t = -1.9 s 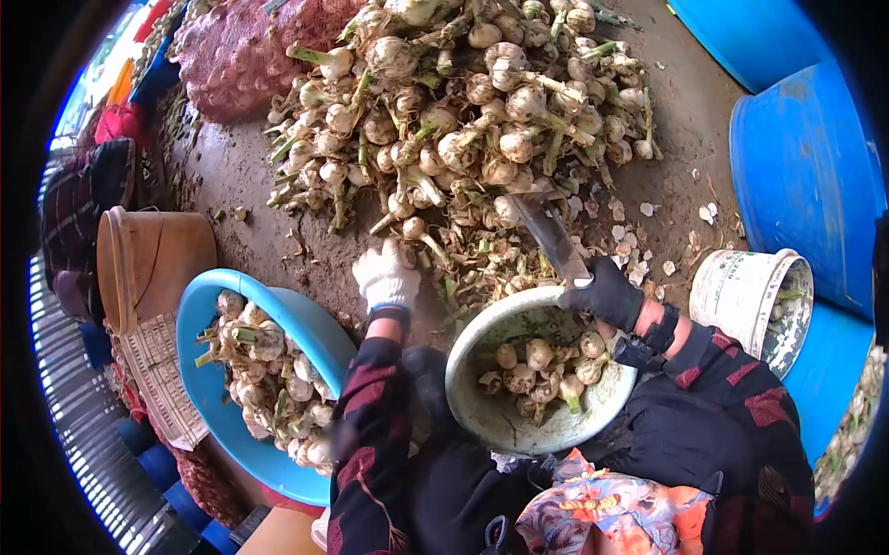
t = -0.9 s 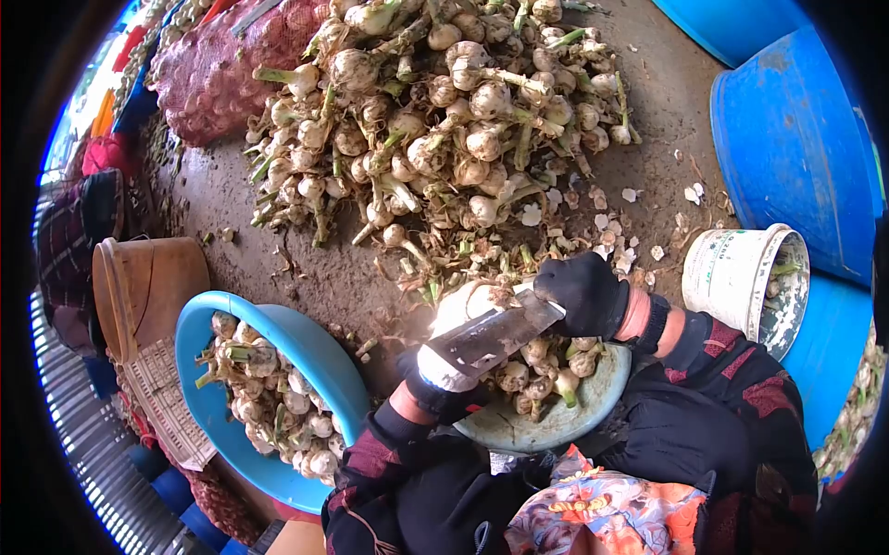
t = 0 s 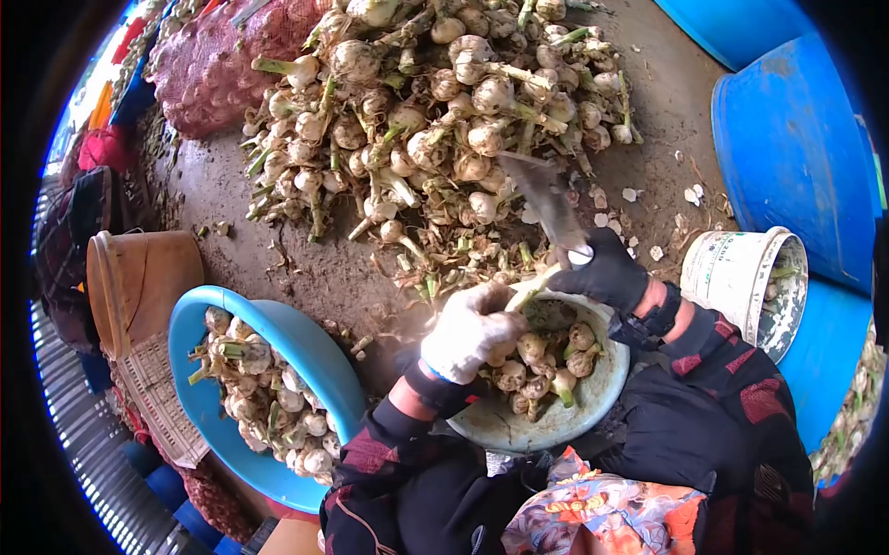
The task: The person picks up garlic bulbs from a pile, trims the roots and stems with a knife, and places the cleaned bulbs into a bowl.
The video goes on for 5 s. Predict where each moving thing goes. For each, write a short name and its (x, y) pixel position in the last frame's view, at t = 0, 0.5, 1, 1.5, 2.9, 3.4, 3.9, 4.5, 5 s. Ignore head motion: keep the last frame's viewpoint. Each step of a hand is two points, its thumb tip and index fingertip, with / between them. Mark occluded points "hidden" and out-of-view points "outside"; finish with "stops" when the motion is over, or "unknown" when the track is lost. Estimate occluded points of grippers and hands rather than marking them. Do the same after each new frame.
cleaver knife: (549, 208) (518, 253) (529, 235) (481, 310) (550, 210) (505, 252) (533, 237) (514, 254) (648, 185)
garlic bulb: (496, 322) (513, 387) hidden hidden hidden hidden hidden hidden hidden
garlic bulb: (378, 208) (378, 208) (386, 222) (445, 269) (541, 299) (484, 306) (567, 366) (567, 366) hidden
small garlic bulb: (390, 232) (390, 232) (390, 232) (390, 232) (390, 232) (390, 232) (414, 252) (413, 256) (626, 254)
left hand: (520, 320)/(521, 308) (524, 359)/(528, 309) (406, 229)/(390, 218) (450, 271)/(446, 247) (499, 284)/(493, 256) (499, 289)/(499, 289) (428, 254)/(400, 245) (446, 273)/(428, 240) (537, 272)/(507, 222)
right hand: (550, 279)/(560, 266) (544, 311)/(545, 295) (547, 295)/(553, 282) (531, 306)/(535, 290) (536, 287)/(545, 275) (525, 303)/(539, 286) (554, 283)/(565, 277) (542, 294)/(550, 278) (624, 268)/(633, 239)

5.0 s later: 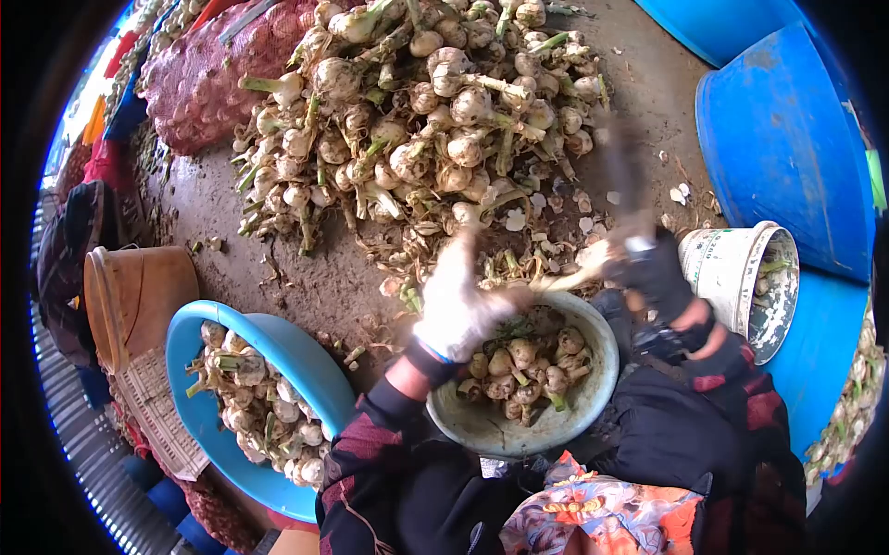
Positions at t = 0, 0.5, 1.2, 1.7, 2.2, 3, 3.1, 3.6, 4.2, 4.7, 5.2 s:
cleaver knife: (625, 187) (813, 280) (478, 186) (452, 311) (476, 340) (499, 347) (503, 333) (543, 226) (554, 211) (562, 235) (585, 219)
small garlic bulb: (597, 258) (784, 283) hidden hidden hidden hidden hidden hidden hidden hidden hidden
large garlic bulb: hidden (394, 220) (478, 269) (444, 281) (464, 306) (485, 315) (482, 311) (451, 309) (485, 321) (553, 379) (555, 357)
left hand: (517, 279)/(486, 231) (408, 240)/(396, 222) (470, 318)/(460, 268) (468, 324)/(459, 291) (475, 344)/(480, 308) (500, 342)/(514, 309) (508, 348)/(521, 314) (436, 344)/(485, 288) (491, 309)/(497, 288) (534, 320)/(522, 270) (461, 256)/(463, 234)
right hand: (603, 271)/(612, 242) (795, 292)/(811, 290) (481, 296)/(483, 264) (497, 317)/(505, 296) (517, 329)/(521, 314) (540, 328)/(539, 315) (538, 320)/(538, 306) (556, 278)/(556, 271) (555, 285)/(561, 269) (567, 299)/(571, 290) (581, 285)/(584, 275)

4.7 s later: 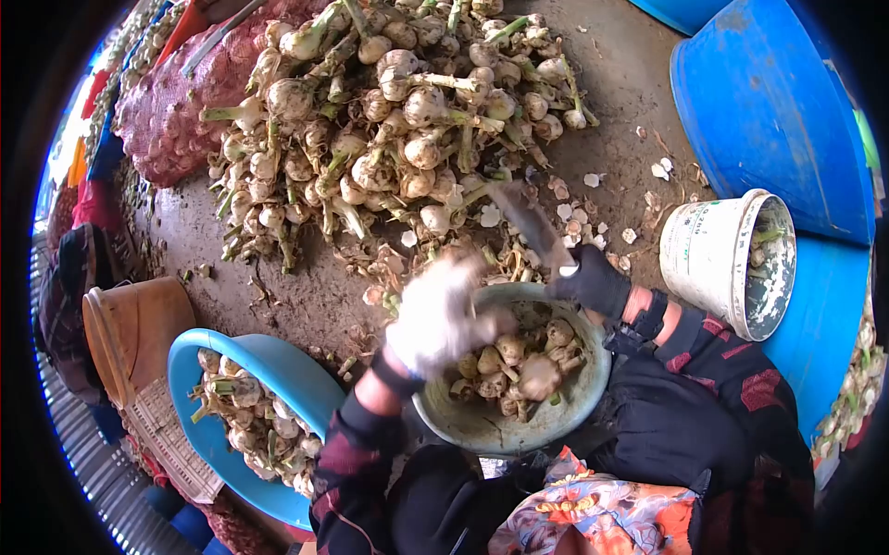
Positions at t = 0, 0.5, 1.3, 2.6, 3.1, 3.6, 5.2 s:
cleaver knife: (533, 228) (555, 208) (547, 207) (452, 353) (502, 226) (532, 203) (458, 309)
large garlic bulb: (539, 376) (539, 353) (539, 353) hidden hidden hidden hidden
garlic bulb: (418, 182) (410, 196) (396, 273) (436, 309) (449, 327) (419, 311) (545, 377)
garlic bulb: hidden (420, 231) (420, 231) (420, 231) (420, 231) (420, 231) (424, 272)
left hand: (504, 322)/(488, 270) (434, 259)/(434, 237) (416, 292)/(411, 280) (461, 330)/(460, 298) (487, 354)/(472, 336) (411, 302)/(429, 283) (418, 268)/(417, 237)
right hand: (545, 293)/(549, 283) (557, 278)/(561, 266) (547, 276)/(552, 264) (509, 326)/(502, 309) (529, 273)/(530, 263) (523, 293)/(523, 283) (516, 307)/(518, 292)

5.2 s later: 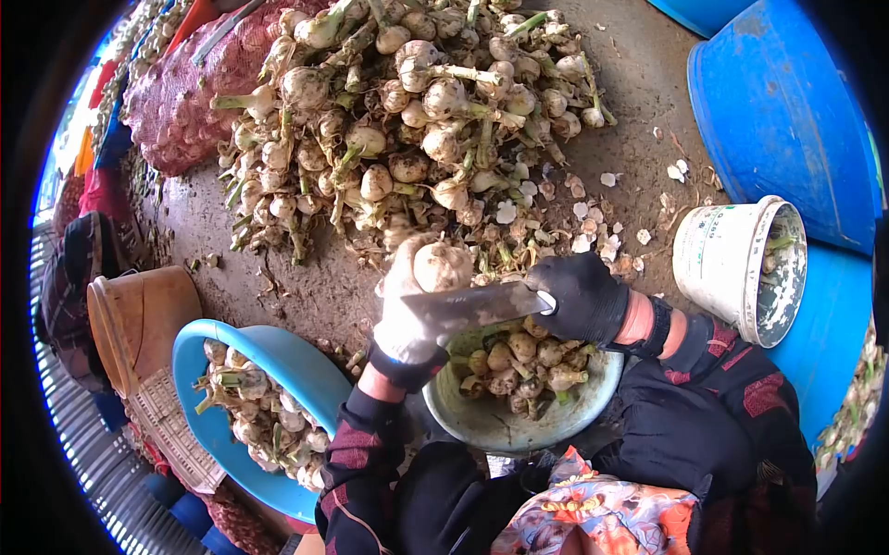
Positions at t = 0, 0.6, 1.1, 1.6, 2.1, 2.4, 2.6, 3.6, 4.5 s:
cleaver knife: (475, 307) (496, 310) (526, 210) (525, 226) (521, 238) (520, 238) (522, 268) (490, 269) (524, 194)
garlic bulb: (442, 268) (472, 304) (440, 286) (476, 339) (540, 356) stops
garlic bulb: hidden hidden hidden hidden hidden (402, 226) (410, 251) (467, 348) (472, 329)
left hand: (436, 264)/(435, 232) (497, 364)/(513, 331) (419, 311)/(462, 263) (476, 323)/(468, 313) (418, 236)/(379, 231) (408, 247)/(407, 236) (416, 265)/(410, 237) (502, 373)/(498, 353) (480, 315)/(470, 313)
right hand: (534, 306)/(536, 291) (536, 289)/(536, 276) (524, 311)/(522, 296) (534, 301)/(535, 290) (542, 299)/(547, 284) (539, 298)/(547, 285) (534, 297)/(538, 284) (533, 279)/(533, 271) (526, 283)/(536, 272)

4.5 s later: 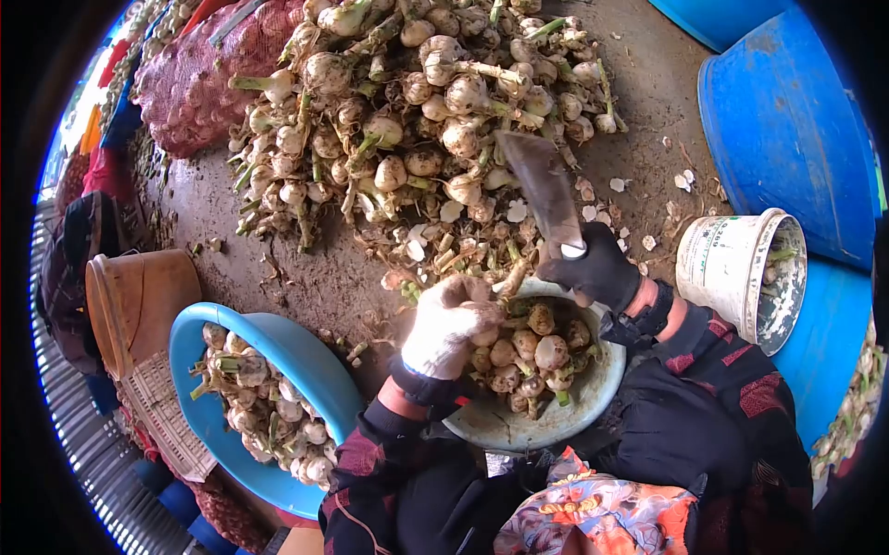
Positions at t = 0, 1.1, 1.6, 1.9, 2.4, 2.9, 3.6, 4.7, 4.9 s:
cleaver knife: (542, 191) (536, 224) (510, 233) (485, 217) (497, 289) (482, 345) (520, 223) (529, 232) (534, 228)
garlic bulb: (481, 323) (464, 378) stops
garlic bulb: hidden (420, 248) (396, 282) (479, 293) (471, 291) (473, 306) (531, 296) (493, 373) (493, 373)
small garlic bulb: hidden (302, 296) (302, 296) (302, 296) (302, 296) (302, 296) (302, 296) (302, 296) (283, 292)
left hand: (494, 308)/(484, 305) (420, 282)/(397, 242) (369, 261)/(388, 251) (480, 295)/(484, 265) (487, 315)/(488, 277) (499, 344)/(500, 305) (531, 355)/(510, 265) (319, 276)/(307, 271) (320, 292)/(313, 293)
right hand: (540, 278)/(549, 268) (548, 296)/(550, 285) (524, 302)/(530, 291) (496, 297)/(503, 284) (515, 319)/(533, 303) (537, 321)/(525, 303) (528, 303)/(531, 279) (556, 276)/(561, 265) (560, 278)/(565, 268)

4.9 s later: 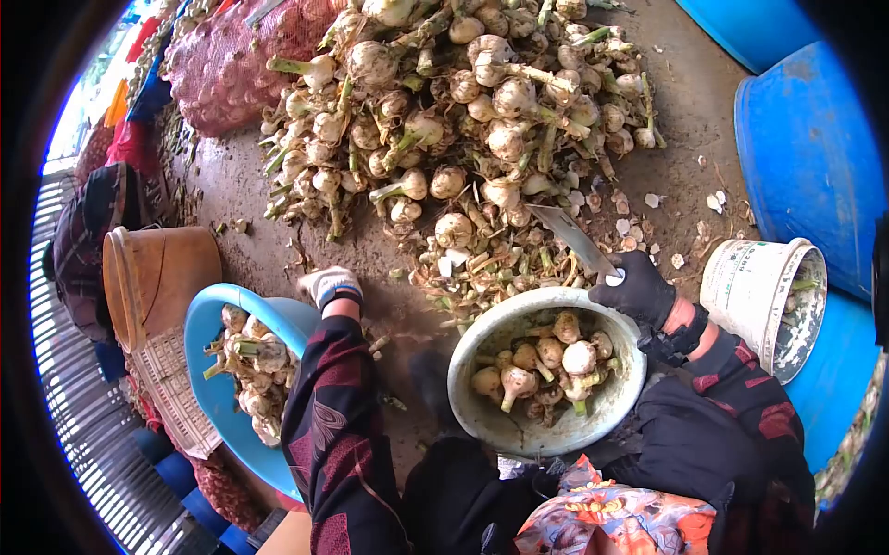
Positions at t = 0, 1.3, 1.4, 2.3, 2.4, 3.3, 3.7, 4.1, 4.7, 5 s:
cleaver knife: (572, 239) (593, 257) (578, 241) (520, 277) (543, 284) (521, 293) (509, 329) (535, 319) (609, 238) (536, 278)
small garlic bulb: (314, 283) (544, 347) (543, 321) (522, 309) (509, 309) hidden hidden hidden hidden hidden
large garlic bulb: (453, 230) (453, 230) (453, 230) (453, 230) (453, 230) (493, 259) (497, 280) (511, 300) (479, 287) (445, 250)
left hand: (347, 283)/(338, 283) (559, 404)/(550, 367) (558, 361)/(556, 340) (536, 297)/(526, 295) (519, 301)/(515, 301) (505, 299)/(493, 253) (494, 324)/(500, 294) (532, 345)/(545, 309) (467, 307)/(511, 260) (403, 266)/(463, 229)
right hand: (594, 292)/(598, 281) (595, 283)/(604, 281) (579, 300)/(593, 289) (554, 317)/(569, 300) (566, 305)/(575, 293) (567, 295)/(575, 282) (567, 321)/(570, 298) (571, 314)/(574, 294) (599, 267)/(602, 266) (550, 332)/(563, 325)

